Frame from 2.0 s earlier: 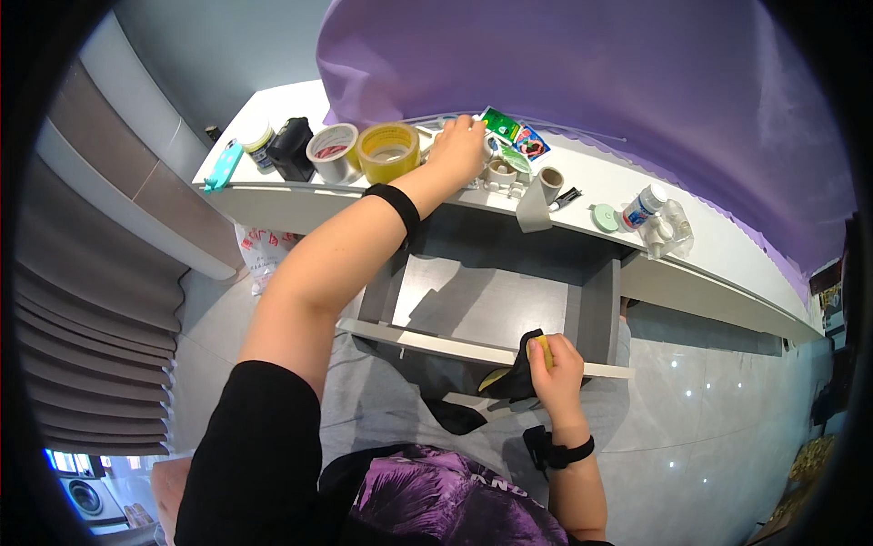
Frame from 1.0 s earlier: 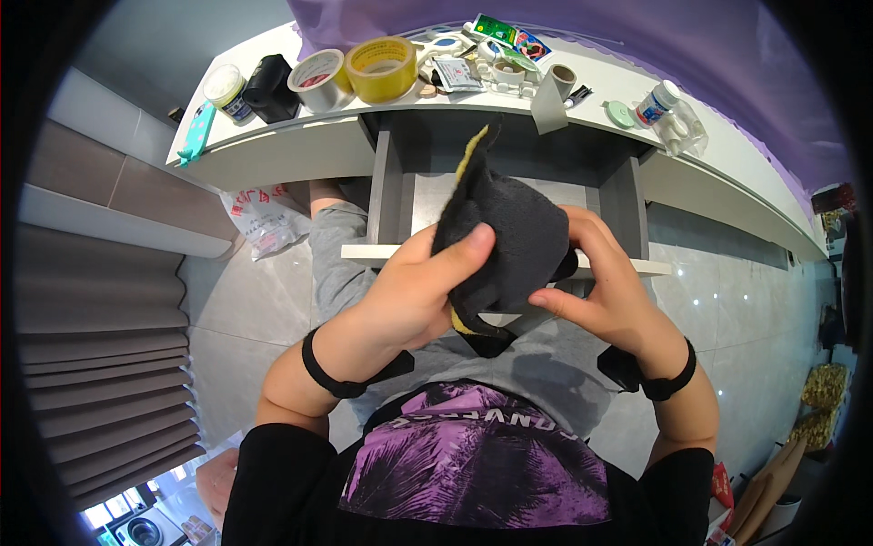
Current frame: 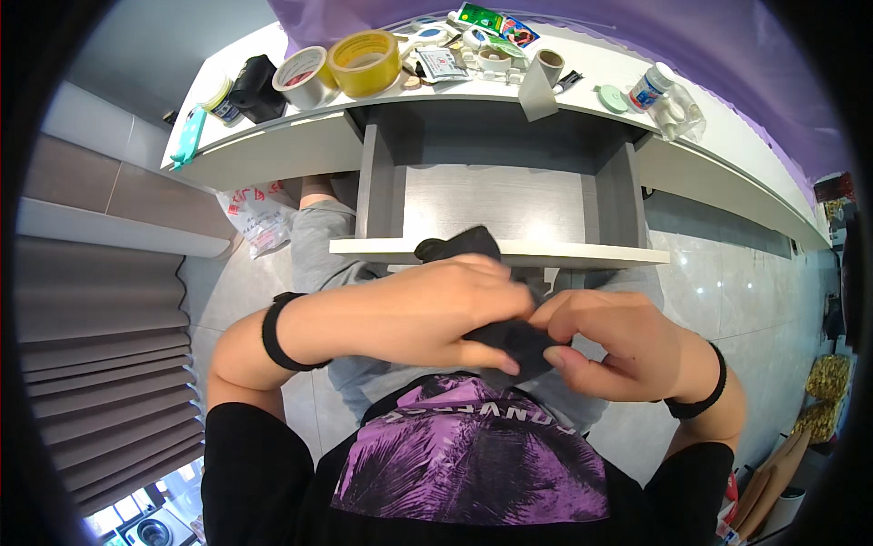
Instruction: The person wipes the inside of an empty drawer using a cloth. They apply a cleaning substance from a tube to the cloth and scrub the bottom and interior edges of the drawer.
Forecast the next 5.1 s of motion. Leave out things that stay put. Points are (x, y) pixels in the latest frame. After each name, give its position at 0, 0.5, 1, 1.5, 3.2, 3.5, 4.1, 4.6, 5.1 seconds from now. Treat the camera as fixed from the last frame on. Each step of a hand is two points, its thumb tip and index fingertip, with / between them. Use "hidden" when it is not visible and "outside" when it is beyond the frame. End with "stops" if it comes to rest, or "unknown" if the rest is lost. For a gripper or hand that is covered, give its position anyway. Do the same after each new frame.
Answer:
dark gray and yellow cloth: (502, 332) (392, 224) (418, 197) (414, 234) (523, 169) (522, 205) (518, 190) (514, 186) (507, 202)
gray drawer with white front: (499, 195) (512, 204) (513, 224) (509, 218) (531, 228) stops
left hand: (498, 376)/(514, 319) (298, 198)/(344, 145) (429, 173)/(423, 139) (400, 187)/(397, 173) (577, 192)/(578, 183) (561, 256)/(570, 255) (556, 223)/(572, 218) (553, 214)/(568, 213) (552, 196)/(569, 194)
right hand: (559, 351)/(558, 334) (578, 280)/(579, 261) (578, 322)/(576, 307) (582, 332)/(574, 308) (579, 348)/(563, 309) stops

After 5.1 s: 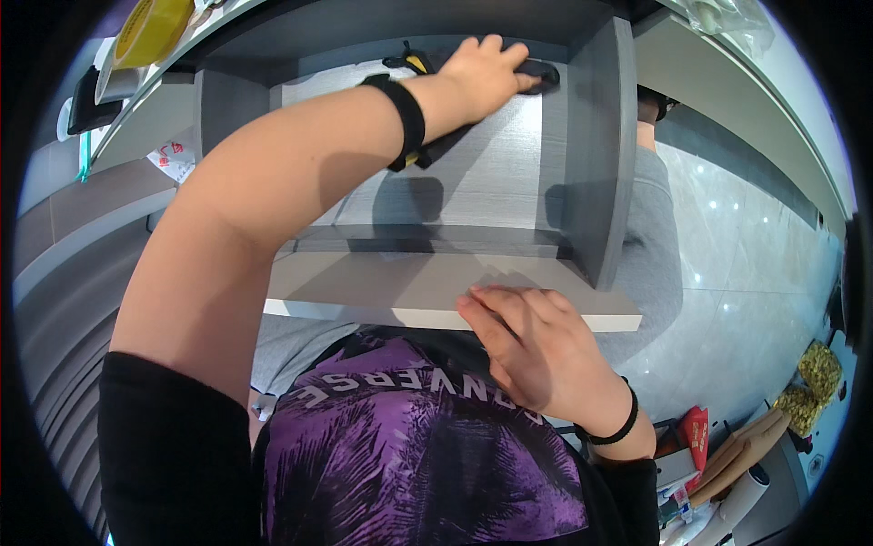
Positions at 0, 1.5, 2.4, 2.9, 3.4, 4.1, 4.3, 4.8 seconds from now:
dark gray and yellow cloth: (436, 102) (473, 198) (476, 203) (404, 203) (347, 195) (272, 182) (274, 187) (420, 165)
gray drawer with white front: (420, 171) (429, 158) (425, 159) (415, 163) (394, 174) (383, 181) (382, 185) (397, 179)
left hand: (504, 91)/(533, 86) (492, 241)/(534, 237) (482, 240)/(532, 238) (427, 243)/(472, 227) (353, 230)/(394, 225) (244, 258)/(248, 253) (259, 264)/(261, 259) (434, 261)/(439, 246)

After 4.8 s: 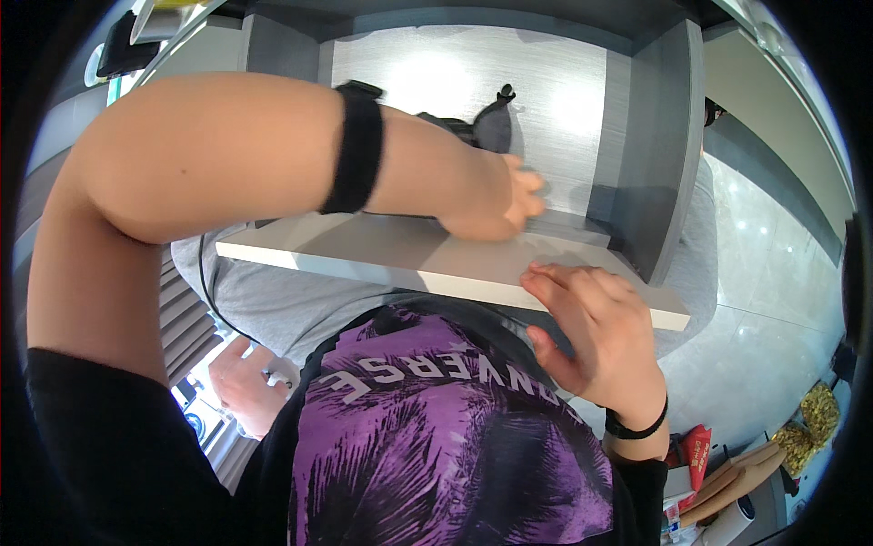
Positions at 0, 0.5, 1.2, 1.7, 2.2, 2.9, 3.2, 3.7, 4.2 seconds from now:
dark gray and yellow cloth: (477, 134) (468, 134) (563, 155) (377, 143) (339, 124) (387, 151) (475, 164) (379, 159) (478, 162)
gray drawer with white front: (467, 136) (476, 138) (485, 136) (466, 135) (454, 119) (460, 108) (440, 116) (468, 118) (504, 119)
left hand: (484, 234)/(489, 220) (448, 234)/(464, 225) (586, 242)/(603, 243) (369, 217)/(387, 216) (313, 196)/(318, 195) (419, 242)/(424, 201) (472, 252)/(494, 217) (262, 242)/(268, 208) (295, 220)/(299, 201)
right hand: (546, 329)/(539, 283) (548, 331)/(537, 282) (543, 335)/(531, 284) (544, 331)/(532, 282) (573, 281)/(570, 250) (589, 251)/(589, 222) (524, 247)/(520, 169) (366, 228)/(328, 193) (526, 235)/(502, 221)

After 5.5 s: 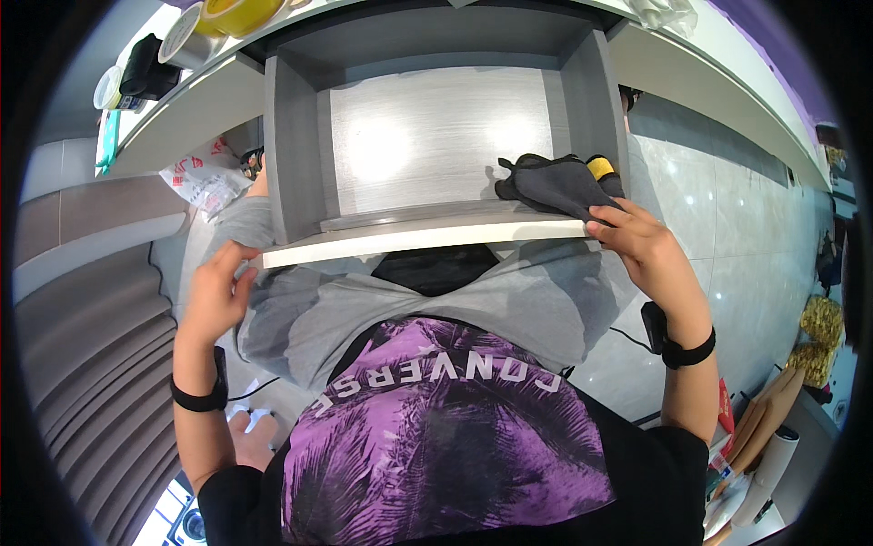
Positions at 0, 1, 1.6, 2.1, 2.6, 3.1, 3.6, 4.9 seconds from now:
dark gray and yellow cloth: (562, 184) (542, 95) (569, 143) (545, 128) (528, 173) (548, 160) (568, 160) (573, 140)
gray drawer with white front: (442, 147) (481, 131) (488, 117) (497, 125) (493, 123) (478, 127) (484, 128) (476, 127)
left hand: (249, 270)/(252, 255) (557, 49)/(527, 32) (578, 174)/(591, 160) (566, 81)/(557, 70) (555, 137)/(553, 135) (559, 207)/(556, 204) (605, 103)/(626, 91) (602, 102)/(610, 91)
right hand: (616, 243)/(594, 227) (575, 223)/(589, 226) (567, 224)/(585, 229) (569, 223)/(585, 230) (569, 221)/(587, 230) (572, 216)/(586, 225) (571, 217)/(589, 228) (579, 231)/(595, 237)

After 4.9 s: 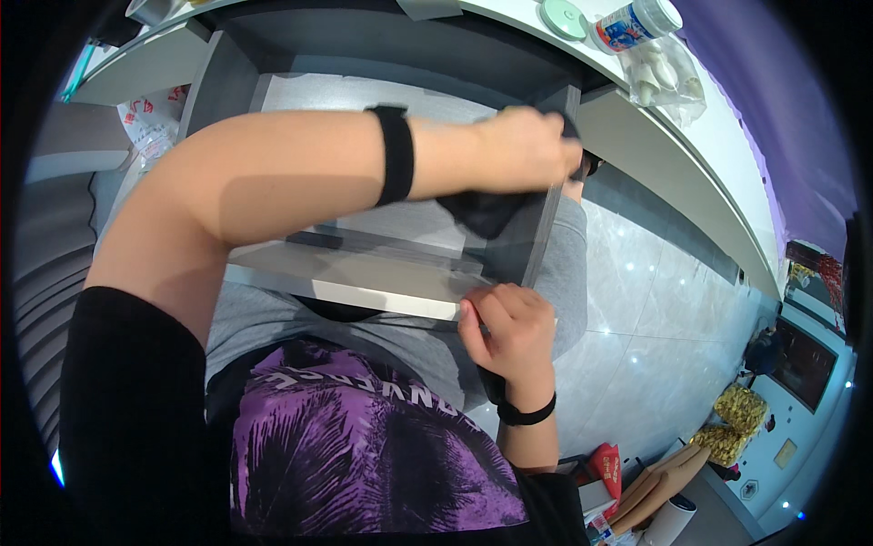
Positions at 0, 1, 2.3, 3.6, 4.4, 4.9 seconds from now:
dark gray and yellow cloth: (499, 199) (444, 102) (269, 97) (160, 114) (279, 74) (245, 89)
gray drawer with white front: (379, 171) (370, 167) (355, 159) (338, 170) (348, 175) (340, 171)
left hand: (547, 168)/(562, 158) (444, 48)/(463, 34) (238, 49)/(242, 44) (133, 75)/(146, 41) (295, 15)/outside (254, 49)/(283, 35)
right hand: (467, 304)/(482, 314) (474, 299)/(483, 306) (492, 279)/(497, 287) (491, 283)/(498, 293) stops

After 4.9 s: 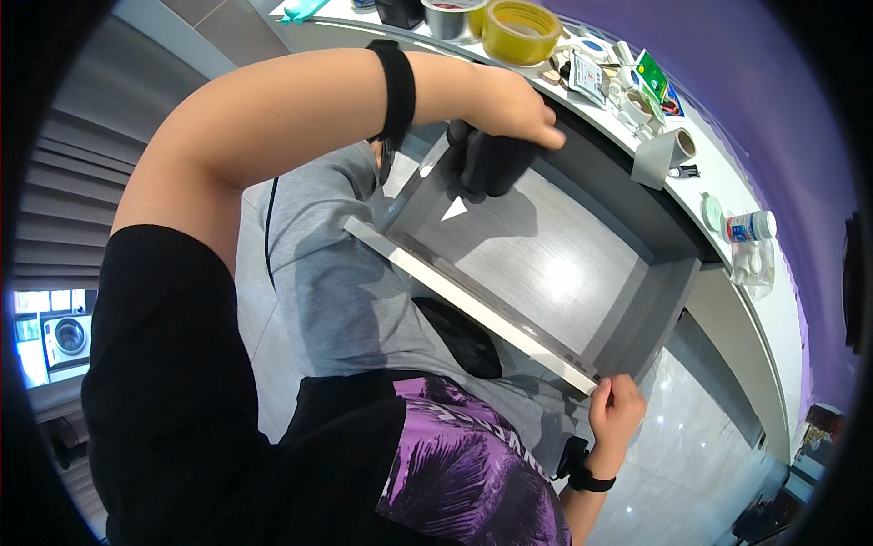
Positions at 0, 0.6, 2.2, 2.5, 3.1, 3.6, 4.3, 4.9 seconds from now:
dark gray and yellow cloth: (494, 156) (484, 156) (472, 199) (445, 236) (497, 275) (461, 247) (460, 195) (468, 189)
gray drawer with white front: (525, 257) (532, 254) (535, 253) (539, 253) stops
left hand: (515, 129)/(542, 134) (477, 155)/(484, 127) (454, 172)/(459, 165) (425, 217)/(426, 208) (487, 281)/(480, 274) (427, 239)/(427, 234) (453, 165)/(459, 157) (455, 167)/(465, 158)

